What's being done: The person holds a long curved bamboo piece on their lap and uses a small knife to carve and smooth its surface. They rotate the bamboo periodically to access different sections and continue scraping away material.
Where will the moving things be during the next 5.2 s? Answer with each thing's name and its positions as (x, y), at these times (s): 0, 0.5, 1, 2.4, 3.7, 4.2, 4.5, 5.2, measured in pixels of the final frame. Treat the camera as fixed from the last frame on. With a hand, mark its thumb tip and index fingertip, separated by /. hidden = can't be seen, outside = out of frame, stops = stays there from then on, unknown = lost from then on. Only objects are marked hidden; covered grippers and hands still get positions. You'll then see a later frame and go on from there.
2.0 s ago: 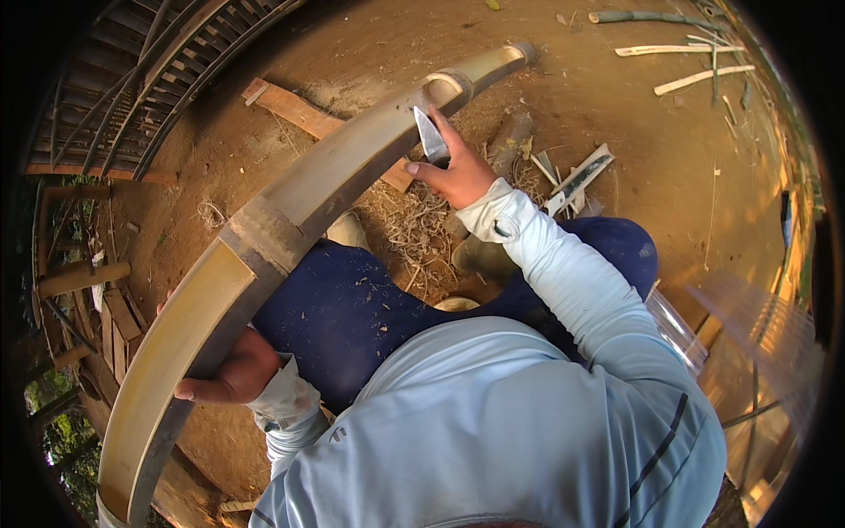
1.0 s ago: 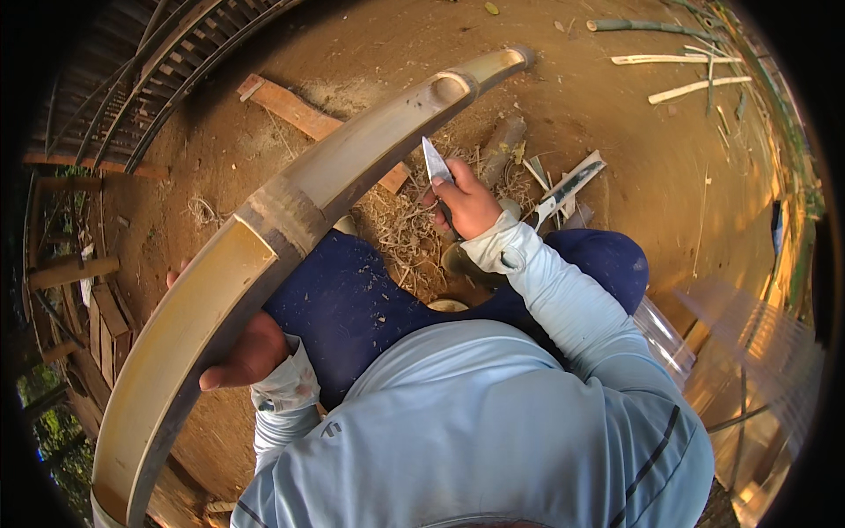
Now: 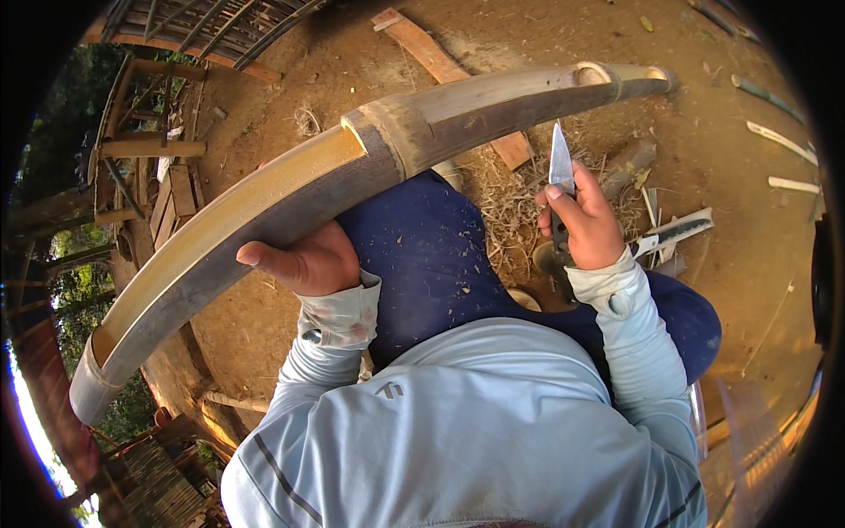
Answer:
long hollowed bamboo piece: (407, 133) (405, 132) (367, 109) (371, 110) (429, 215) (423, 216) (420, 216) (429, 208)
small carving knife: (560, 174) (558, 176) (572, 223) (598, 204) (605, 173) (582, 190) (561, 188) (581, 173)
left hand: (236, 265)/(241, 186) (235, 262)/(239, 188) (210, 198)/(232, 145) (201, 232)/(204, 161) (283, 399)/(244, 280) (268, 379)/(233, 297) (268, 388)/(236, 291) (279, 397)/(230, 286)
right hand: (550, 189)/(547, 171) (549, 190)/(545, 176) (566, 242)/(559, 204) (603, 204)/(585, 180) (599, 176)/(594, 192) (580, 192)/(578, 217) (558, 191)/(560, 212) (575, 175)/(576, 199)

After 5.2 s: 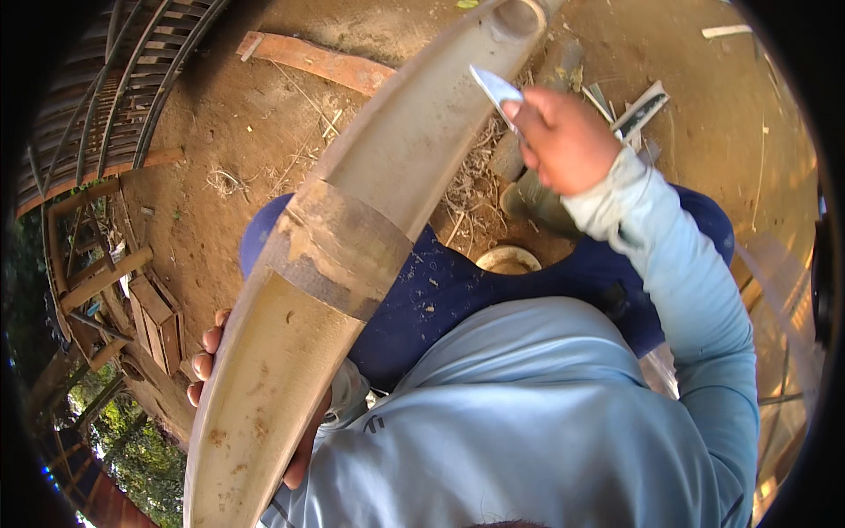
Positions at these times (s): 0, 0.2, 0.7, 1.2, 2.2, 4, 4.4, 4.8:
long hollowed bamboo piece: (349, 227) (351, 224) (351, 226) (354, 223) (358, 217) (353, 215) (353, 213) (337, 213)
small carving knife: (508, 102) (499, 120) (475, 137) (473, 145) (456, 169) (455, 168) (461, 164) (499, 120)
left hand: (295, 486)/(190, 419) (301, 475)/(199, 404) (287, 482)/(204, 451) unknown
right hand: (501, 107)/(516, 133) (501, 119)/(514, 142) (477, 154)/(496, 171) (473, 169)/(490, 178) (461, 192)/(489, 206) (449, 213)/(476, 229) (460, 178)/(473, 211) (501, 120)/(493, 143)

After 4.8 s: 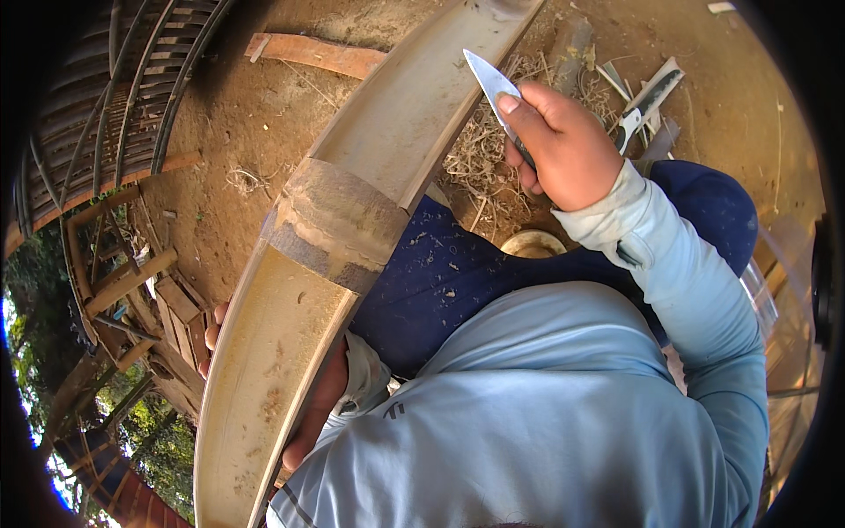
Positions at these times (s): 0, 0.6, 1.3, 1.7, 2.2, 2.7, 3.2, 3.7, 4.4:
long hollowed bamboo piece: (347, 206) (351, 216) (355, 202) (351, 202) (351, 198) (353, 195) (358, 191) (351, 195) (361, 203)
small carving knife: (503, 100) (479, 114) (470, 119) (438, 161) (442, 140) (453, 129) (441, 146) (417, 186) (546, 123)
left hand: (298, 469)/(209, 418) (294, 473)/(201, 402) (297, 472)/(201, 398) (298, 470)/(204, 406) (301, 468)/(201, 395) (304, 468)/(200, 390) (302, 464)/(203, 385) (297, 464)/(201, 390) (306, 478)/(196, 393)
right hand: (505, 101)/(500, 125) (477, 125)/(496, 156) (468, 137)/(495, 166) (450, 163)/(476, 187) (443, 157)/(473, 177) (447, 149)/(475, 176) (443, 161)/(470, 185) (425, 193)/(455, 214) (545, 126)/(538, 142)

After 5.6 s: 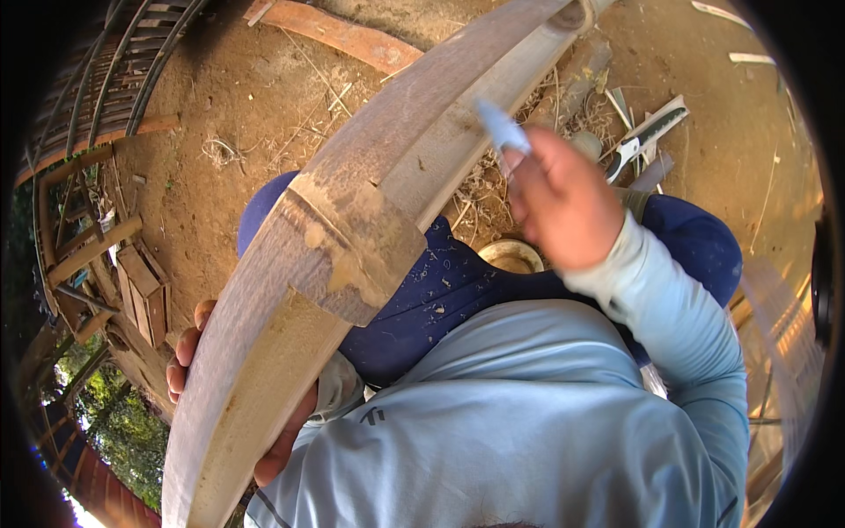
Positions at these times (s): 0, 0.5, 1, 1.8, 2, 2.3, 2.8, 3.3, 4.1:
long hollowed bamboo piece: (359, 230) (363, 223) (357, 223) (338, 200) (334, 199) (309, 145) (299, 87) (360, 99) (355, 106)
small carving knife: (510, 143) (483, 165) (454, 199) (412, 222) (425, 218) (457, 201) (598, 192) (584, 180) (570, 153)
left hand: (278, 488)/(173, 414) (261, 470)/(173, 412) (259, 470)/(174, 427) (241, 452)/(167, 366) (238, 452)/(161, 363) (186, 419)/(126, 307) (193, 192)/(204, 172) (266, 180)/(275, 168) (285, 176)/(298, 177)
right hand: (504, 160)/(508, 177) (478, 195)/(489, 204) (454, 227)/(465, 227) (396, 264)/(391, 215) (395, 260)/(400, 202) (422, 247)/(426, 204) (570, 202)/(574, 192) (562, 192)/(569, 185) (547, 169)/(554, 160)

